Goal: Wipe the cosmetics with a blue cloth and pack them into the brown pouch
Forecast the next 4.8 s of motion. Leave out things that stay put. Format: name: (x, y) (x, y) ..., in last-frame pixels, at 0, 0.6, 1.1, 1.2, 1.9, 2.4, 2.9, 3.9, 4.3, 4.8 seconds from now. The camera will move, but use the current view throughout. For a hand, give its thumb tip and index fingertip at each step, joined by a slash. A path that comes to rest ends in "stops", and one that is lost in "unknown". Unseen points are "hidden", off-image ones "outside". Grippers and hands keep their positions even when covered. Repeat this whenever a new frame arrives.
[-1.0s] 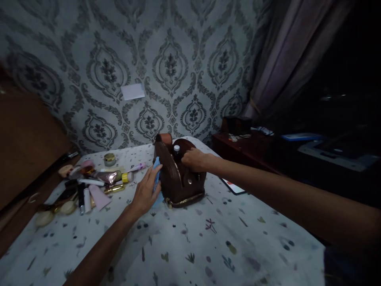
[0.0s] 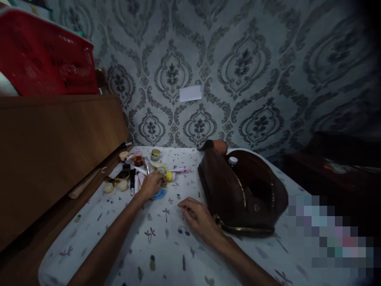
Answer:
blue cloth: (159, 193) (157, 182) (141, 171) (141, 171) (141, 176) (139, 170) (143, 178) (154, 202) (158, 202) (158, 208)
red jar with gold lid: (139, 160) (139, 160) (139, 160) (139, 160) (139, 160) (139, 160) (145, 169) (165, 194) (175, 210) (175, 210)
shiny silver tube: (148, 167) (161, 162) (155, 167) stops
left hand: (159, 179)/(164, 181) (153, 169)/(159, 163) (146, 158)/(144, 154) unknown
right hand: (183, 208)/(177, 210) (179, 210)/(175, 213) (179, 209)/(176, 213) (179, 209)/(175, 213) (179, 210)/(175, 214) (179, 210)/(175, 214) (179, 211)/(175, 214) (180, 213)/(175, 213) (178, 220)/(178, 208) (176, 225)/(172, 198)

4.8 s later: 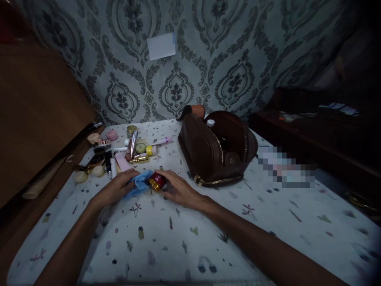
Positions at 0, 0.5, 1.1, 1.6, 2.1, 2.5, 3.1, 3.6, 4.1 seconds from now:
blue cloth: (140, 184) (158, 180) (159, 183) (157, 180) (153, 185) (154, 179) (157, 179) (159, 180) (158, 187)
red jar with gold lid: (157, 181) (164, 184) (171, 185) (165, 185) (165, 187) (162, 183) (164, 173) (164, 177) (167, 186)
left hand: (138, 180)/(144, 178) (161, 192)/(163, 172) (156, 194)/(163, 180) (157, 186)/(158, 175) (156, 179)/(156, 177) (158, 167)/(158, 175) (162, 178)/(162, 165) (163, 180)/(164, 170) (158, 171)/(162, 179)
right hand: (161, 194)/(154, 171) (160, 193)/(163, 182) (158, 193)/(160, 177) (158, 199)/(162, 172) (158, 202)/(158, 167) (161, 195)/(157, 170) (162, 179)/(164, 175) (163, 181)/(163, 171) (157, 199)/(160, 170)

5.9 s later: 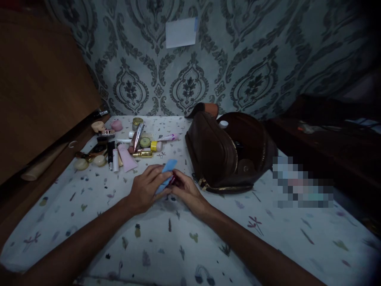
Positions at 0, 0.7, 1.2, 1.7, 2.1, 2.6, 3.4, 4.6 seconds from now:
blue cloth: (166, 174) (160, 184) (160, 192) (156, 193) (159, 190) (158, 190) (162, 185) (159, 193)
red jar with gold lid: (174, 180) (171, 182) (171, 176) (165, 180) (172, 175) (166, 174) (171, 182) (175, 175)
left hand: (169, 187)/(172, 174) (162, 175)/(168, 172) (163, 176)/(168, 172) (160, 170)/(167, 169) (167, 179)/(166, 161) (166, 181)/(167, 162) (170, 191)/(170, 168) (168, 179)/(170, 163)
right hand: (164, 186)/(164, 172) (172, 181)/(168, 162) (176, 172)/(171, 162) (166, 185)/(165, 163) (168, 183)/(167, 163) (171, 177)/(171, 171) (173, 173)/(168, 174) (167, 183)/(172, 161)

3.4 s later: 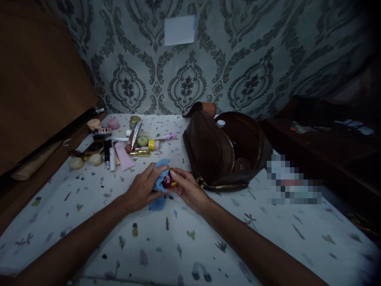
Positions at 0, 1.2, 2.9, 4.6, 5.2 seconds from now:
blue cloth: (160, 184) (157, 192) (198, 161) (216, 156) (216, 156)
red jar with gold lid: (169, 180) (173, 174) (252, 130) hidden hidden
brown leather pouch: (226, 150) (226, 150) (226, 150) (220, 157) (220, 158)
left hand: (168, 190)/(168, 167) (166, 178)/(168, 162) (212, 126)/(204, 125) (206, 158)/(233, 145) (206, 158)/(233, 144)
right hand: (171, 171)/(166, 172) (165, 182)/(170, 160) (218, 146)/(232, 117) unknown

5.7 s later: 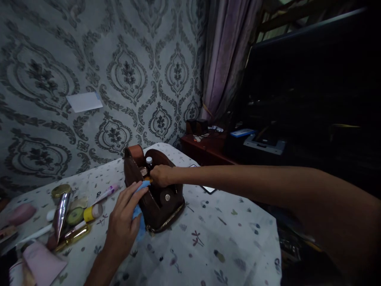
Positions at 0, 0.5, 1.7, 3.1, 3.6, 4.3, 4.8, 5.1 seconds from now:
dark bottle with white cap: (149, 164) (149, 164) (150, 161) (148, 161) (148, 161) (152, 166) (155, 169) (155, 170)
left hand: (132, 212)/(148, 190) (133, 211)/(148, 190) (135, 209)/(148, 189) (132, 213)/(149, 189) (133, 211)/(147, 190) (150, 180)/(151, 181) (146, 179)/(148, 179) (147, 176)/(150, 176)
right hand: (151, 186)/(153, 180) (167, 184)/(160, 180) (154, 164)/(153, 166) (153, 162)/(149, 163) stops

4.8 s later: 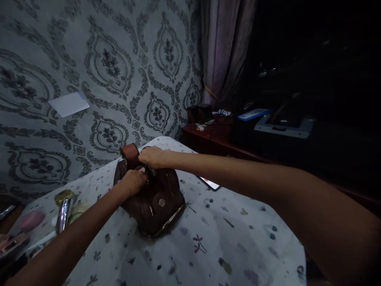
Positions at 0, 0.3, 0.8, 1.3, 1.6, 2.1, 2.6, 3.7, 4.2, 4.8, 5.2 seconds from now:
blue cloth: hidden hidden hidden (127, 194) (102, 200) (105, 269) (100, 278) (101, 277) (102, 277) (94, 273) (92, 255)
dark bottle with white cap: (150, 169) (150, 170) (149, 170) (146, 164) (144, 165) (140, 167) (140, 167) (142, 163) stops
brown leather pouch: (152, 195) (152, 196) (151, 195) (156, 195) (153, 194) (148, 188) (146, 193) stops
left hand: (142, 180)/(145, 179) (143, 178)/(146, 176) (145, 180)/(147, 177) (143, 173)/(147, 170) (113, 174)/(116, 174) (115, 237)/(119, 240) (111, 240)/(117, 240) (112, 240)/(117, 238) (112, 241)/(117, 240) (100, 233)/(106, 229) (87, 232)/(93, 217)
right hand: (147, 162)/(144, 163) (146, 163)/(143, 163) (146, 163)/(143, 163) (146, 161)/(146, 162) (143, 156)/(143, 156) (136, 245)/(123, 216) (142, 171)/(135, 167) (141, 166)/(140, 163) (172, 242)/(159, 231) (132, 251)/(117, 240) (110, 254)/(103, 252)

